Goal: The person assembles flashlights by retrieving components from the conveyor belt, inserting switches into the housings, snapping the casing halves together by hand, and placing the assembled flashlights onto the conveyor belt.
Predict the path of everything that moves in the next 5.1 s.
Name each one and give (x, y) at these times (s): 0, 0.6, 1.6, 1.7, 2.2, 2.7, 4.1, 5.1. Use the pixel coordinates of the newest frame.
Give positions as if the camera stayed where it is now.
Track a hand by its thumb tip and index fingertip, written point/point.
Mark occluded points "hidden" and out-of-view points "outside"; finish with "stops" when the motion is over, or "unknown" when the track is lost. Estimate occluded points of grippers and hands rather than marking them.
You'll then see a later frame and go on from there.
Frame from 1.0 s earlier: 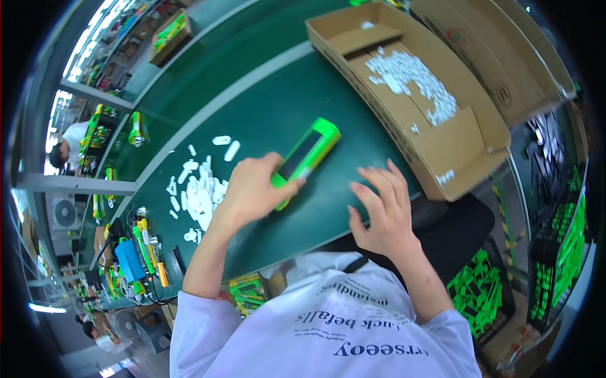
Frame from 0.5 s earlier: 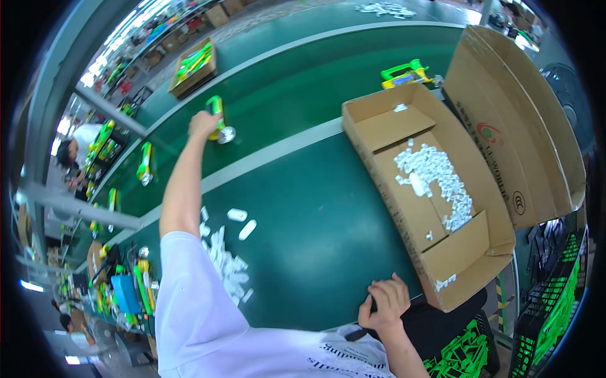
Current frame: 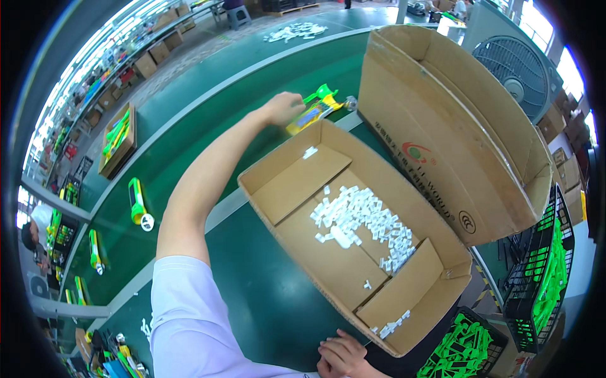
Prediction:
yellow flashlight casing half with battery: (311, 115) (311, 115) (305, 114) (301, 114) (202, 196) (305, 377) outside outside
green flashlight casing half: (314, 96) (296, 101) (298, 98) (294, 98) (198, 161) (279, 348) (290, 358) (300, 377)
left hand: (301, 111)/(298, 107) (286, 108)/(287, 109) (302, 126)/(291, 112) (296, 127)/(287, 114) (211, 189)/(200, 181) (287, 358)/(277, 344) (304, 372)/(287, 347) outside/(289, 364)
right hand: (325, 357)/(322, 351) (323, 361)/(320, 354) (324, 357)/(322, 351) (323, 358)/(322, 351) (322, 349)/(319, 343) (305, 342)/(286, 337) (340, 354)/(311, 346) (337, 369)/(320, 349)

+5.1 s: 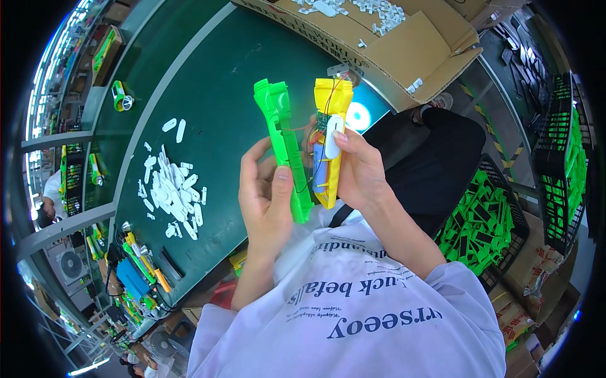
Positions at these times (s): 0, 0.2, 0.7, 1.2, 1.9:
yellow flashlight casing half with battery: (329, 142) (331, 140) (331, 140) (331, 136) (319, 129)
green flashlight casing half: (285, 147) (290, 147) (303, 142) (298, 139) (274, 129)
left hand: (286, 167)/(274, 139) (305, 169)/(278, 135) (324, 164)/(288, 132) (322, 162)/(286, 130) (203, 184)/(200, 181)
right hand: (336, 131)/(313, 118) (338, 127)/(314, 115) (339, 121)/(314, 115) (351, 113)/(315, 107) (319, 101)/(302, 107)

